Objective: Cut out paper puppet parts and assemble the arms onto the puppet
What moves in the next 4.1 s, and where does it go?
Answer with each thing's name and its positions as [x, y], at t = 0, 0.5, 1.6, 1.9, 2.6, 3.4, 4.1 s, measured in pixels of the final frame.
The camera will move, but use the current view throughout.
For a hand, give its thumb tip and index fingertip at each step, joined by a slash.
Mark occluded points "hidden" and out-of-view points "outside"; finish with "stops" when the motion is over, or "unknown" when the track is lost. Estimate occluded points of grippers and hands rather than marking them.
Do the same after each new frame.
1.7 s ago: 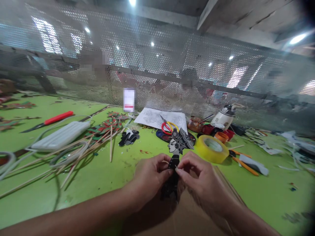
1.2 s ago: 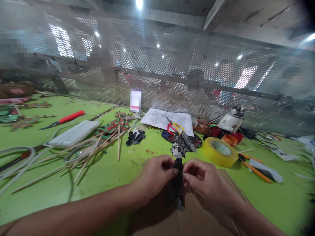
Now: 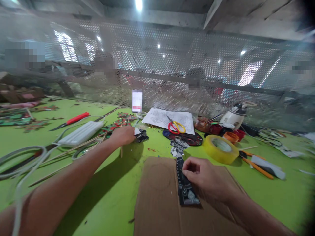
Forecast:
black paper puppet figure with headdress: [183, 170] [182, 172] [178, 177] stops
black studded puppet arm with white back: [137, 132] [153, 133] [176, 153] [175, 166] [178, 164] [181, 168] [177, 171]
left hand: [135, 138]/[132, 138] [149, 133]/[153, 132] [174, 148]/[174, 153] [179, 157]/[178, 161] [182, 163]/[190, 162] [188, 172]/[193, 172] [190, 173]/[190, 170]
right hand: [184, 172]/[185, 174] [187, 174]/[185, 176] [181, 173]/[183, 173] [187, 163]/[187, 166] [185, 165]/[186, 168] [186, 166]/[187, 168] [185, 164]/[188, 168]

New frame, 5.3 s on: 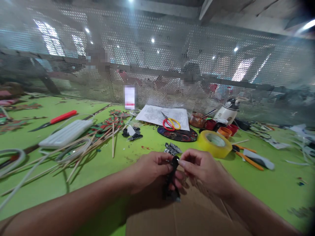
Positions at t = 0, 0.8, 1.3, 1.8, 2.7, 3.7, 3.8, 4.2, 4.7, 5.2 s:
black studded puppet arm with white back: [172, 170] [172, 172] [175, 170] [175, 170] [174, 172] hidden hidden hidden [181, 180] [178, 181]
left hand: [185, 169]/[184, 171] [182, 170]/[182, 166] [172, 172]/[179, 167] unknown
right hand: [179, 162]/[182, 167] [177, 161]/[183, 167] [178, 163]/[182, 169] [178, 164]/[182, 168] [176, 169]/[177, 176] [180, 172]/[179, 179] [180, 170]/[179, 176] [177, 165]/[182, 169] [180, 164]/[183, 165] [177, 167]/[176, 169]

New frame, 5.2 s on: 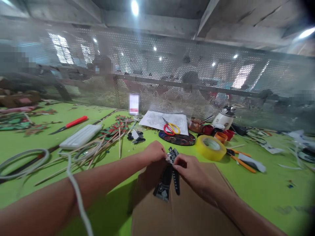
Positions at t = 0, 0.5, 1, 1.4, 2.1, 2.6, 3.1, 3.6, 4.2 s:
black paper puppet figure with headdress: [167, 172] [167, 168] [159, 160] [157, 163] [156, 159] [155, 158] [160, 161] [165, 161] [163, 160]
black studded puppet arm with white back: [176, 180] [177, 179] [178, 178] [178, 178] [181, 176] [183, 174] [182, 174] [183, 173] [180, 174]
left hand: [165, 156]/[165, 158] [168, 151]/[165, 150] [172, 157]/[168, 155] [175, 161]/[173, 159] [174, 166]/[171, 160] [174, 166]/[171, 159] [171, 162]/[168, 148] [172, 164]/[175, 162] [172, 160]/[173, 163]
right hand: [175, 167]/[174, 169] [173, 164]/[176, 165] [175, 170]/[176, 170] [172, 169]/[174, 170] [174, 165]/[175, 168] [175, 164]/[178, 167] [174, 162]/[177, 164] [174, 161]/[176, 162] [174, 164]/[175, 161]

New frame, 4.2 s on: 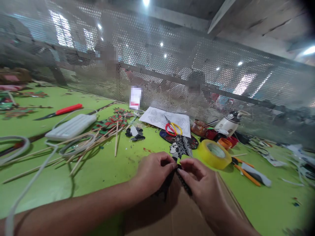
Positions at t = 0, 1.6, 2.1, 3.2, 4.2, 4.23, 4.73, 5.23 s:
black paper puppet figure with headdress: [173, 169] hidden [176, 172] stops
black studded puppet arm with white back: [184, 183] [188, 184] [190, 184] [190, 188] [187, 188] [187, 188] [186, 186] [185, 184]
right hand: [178, 170]/[179, 166] [182, 171]/[180, 173] [181, 171]/[180, 170] [181, 174]/[180, 174] [178, 175]/[180, 177] [179, 175]/[180, 177] [177, 173]/[179, 174] [177, 172]/[180, 172]

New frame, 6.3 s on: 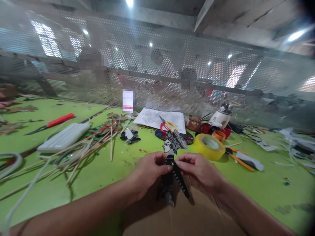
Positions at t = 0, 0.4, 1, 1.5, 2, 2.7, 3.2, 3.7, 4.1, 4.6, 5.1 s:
left hand: [177, 169]/[172, 166] [175, 167]/[172, 165] [174, 166]/[171, 165] [175, 165]/[169, 165] [172, 164]/[170, 169] [173, 163]/[170, 168] [174, 164]/[168, 170] [176, 164]/[171, 170] [175, 165]/[170, 172] [177, 163]/[173, 169] [176, 164]/[174, 165]
right hand: [174, 164]/[175, 168] [174, 171]/[176, 171] [174, 170]/[175, 172] [174, 169]/[175, 172] [175, 166]/[174, 168] [174, 165]/[173, 167] [173, 167]/[173, 170] [174, 168]/[174, 171] [173, 170]/[173, 174] [172, 168]/[175, 170] [174, 163]/[177, 167]

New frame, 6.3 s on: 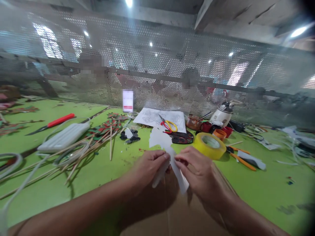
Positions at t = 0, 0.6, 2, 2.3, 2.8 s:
black paper puppet figure with headdress: [172, 159] [175, 171] [175, 172] [177, 172] [179, 172]
black studded puppet arm with white back: [160, 173] hidden [158, 182] [160, 181] [163, 182]
left hand: [172, 155]/[170, 167] [176, 163]/[171, 177] [175, 167]/[171, 177] [180, 172]/[173, 181] [180, 176]/[177, 180]
right hand: [178, 162]/[174, 164] [176, 167]/[175, 178] [176, 166]/[171, 173] stops

